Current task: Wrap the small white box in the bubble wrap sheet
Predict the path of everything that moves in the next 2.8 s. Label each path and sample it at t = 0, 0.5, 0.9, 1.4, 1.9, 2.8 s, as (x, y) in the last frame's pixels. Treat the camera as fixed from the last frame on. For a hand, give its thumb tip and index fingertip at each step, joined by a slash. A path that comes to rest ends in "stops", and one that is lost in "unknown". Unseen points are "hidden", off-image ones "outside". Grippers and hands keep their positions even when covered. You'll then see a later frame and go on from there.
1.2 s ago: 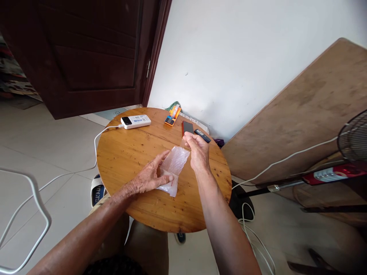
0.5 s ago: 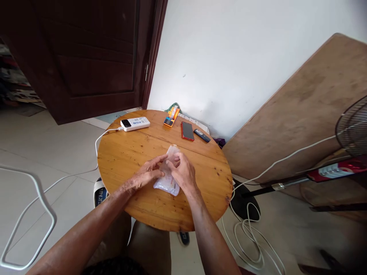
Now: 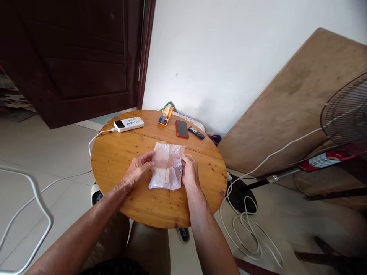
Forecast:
bubble wrap sheet: (167, 166) (168, 165) (168, 163) (166, 159) (157, 158) (157, 175)
small white box: (162, 176) (162, 175) (164, 174) (164, 169) stops
left hand: (156, 163)/(157, 153) (160, 170)/(157, 167) (149, 162)/(149, 165) (145, 159)/(146, 159) (156, 165)/(158, 154) (158, 165)/(161, 161)
right hand: (182, 155)/(183, 159) (180, 154)/(182, 157) (184, 153)/(185, 157) (183, 152)/(183, 154) (165, 158)/(160, 158) (163, 211)/(163, 217)

